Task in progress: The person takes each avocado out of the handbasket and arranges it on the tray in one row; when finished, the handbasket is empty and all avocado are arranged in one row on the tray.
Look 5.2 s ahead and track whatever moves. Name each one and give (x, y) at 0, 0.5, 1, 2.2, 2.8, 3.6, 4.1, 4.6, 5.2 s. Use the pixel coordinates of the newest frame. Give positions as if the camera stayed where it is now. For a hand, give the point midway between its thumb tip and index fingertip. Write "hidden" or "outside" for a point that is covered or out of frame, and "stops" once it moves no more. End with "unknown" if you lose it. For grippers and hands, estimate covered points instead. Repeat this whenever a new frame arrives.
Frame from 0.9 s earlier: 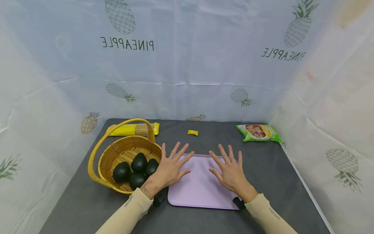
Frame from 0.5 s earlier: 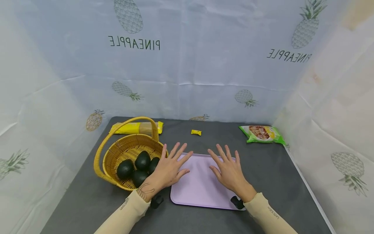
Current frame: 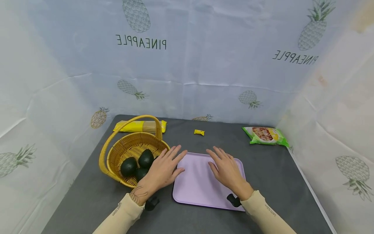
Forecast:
left hand: (185, 162) (170, 161) (150, 166) (95, 179) (98, 153) (104, 150) stops
right hand: (208, 159) (199, 158) (194, 156) (181, 152) (161, 151) (149, 163) (149, 167) stops

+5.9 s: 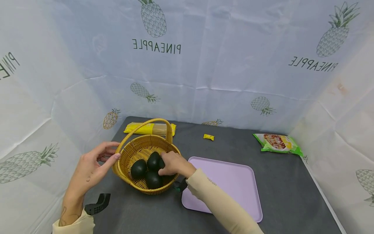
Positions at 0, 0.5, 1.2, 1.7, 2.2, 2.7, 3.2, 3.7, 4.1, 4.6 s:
dark green avocado: (164, 165) (168, 162) (183, 160) (194, 163) (196, 170) (194, 175) stops
right hand: (158, 167) (162, 160) (179, 155) (190, 159) (193, 166) (191, 172) (190, 171) (190, 171) (190, 171) (192, 167)

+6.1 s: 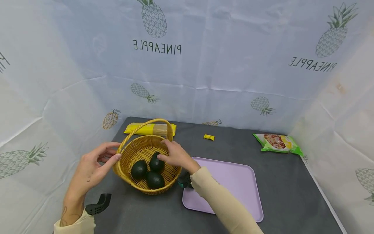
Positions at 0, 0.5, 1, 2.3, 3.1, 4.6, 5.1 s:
dark green avocado: (157, 162) (157, 162) (157, 162) (156, 161) (159, 159) (182, 155) (197, 159)
right hand: (158, 150) (155, 153) (151, 156) (150, 161) (153, 157) (178, 152) (195, 155)

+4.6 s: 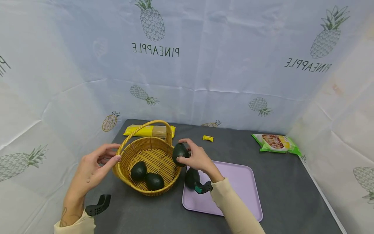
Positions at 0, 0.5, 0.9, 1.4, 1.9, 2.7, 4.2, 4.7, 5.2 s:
dark green avocado: (181, 155) (195, 160) (204, 166) (207, 172) (207, 178) stops
right hand: (177, 152) (194, 155) (203, 163) (207, 169) (206, 175) (206, 176) (209, 161) (183, 158) (155, 170)

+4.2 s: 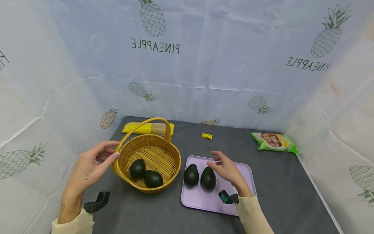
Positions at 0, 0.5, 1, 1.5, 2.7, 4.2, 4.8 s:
dark green avocado: (153, 179) (153, 179) (153, 179) (153, 179) (153, 180) (157, 172) (165, 166)
right hand: (209, 159) (183, 156) (154, 168) (150, 174) (146, 182) (149, 171) (157, 164)

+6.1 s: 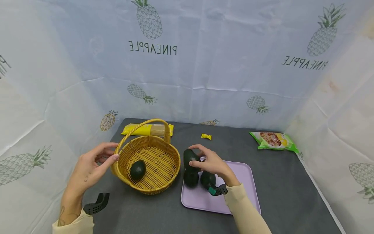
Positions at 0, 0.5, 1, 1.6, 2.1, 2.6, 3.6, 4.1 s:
dark green avocado: (192, 161) (206, 162) (214, 165) (224, 174) (224, 179) stops
right hand: (189, 158) (204, 159) (213, 162) (223, 170) (223, 175) (221, 177) (224, 178) (225, 180)

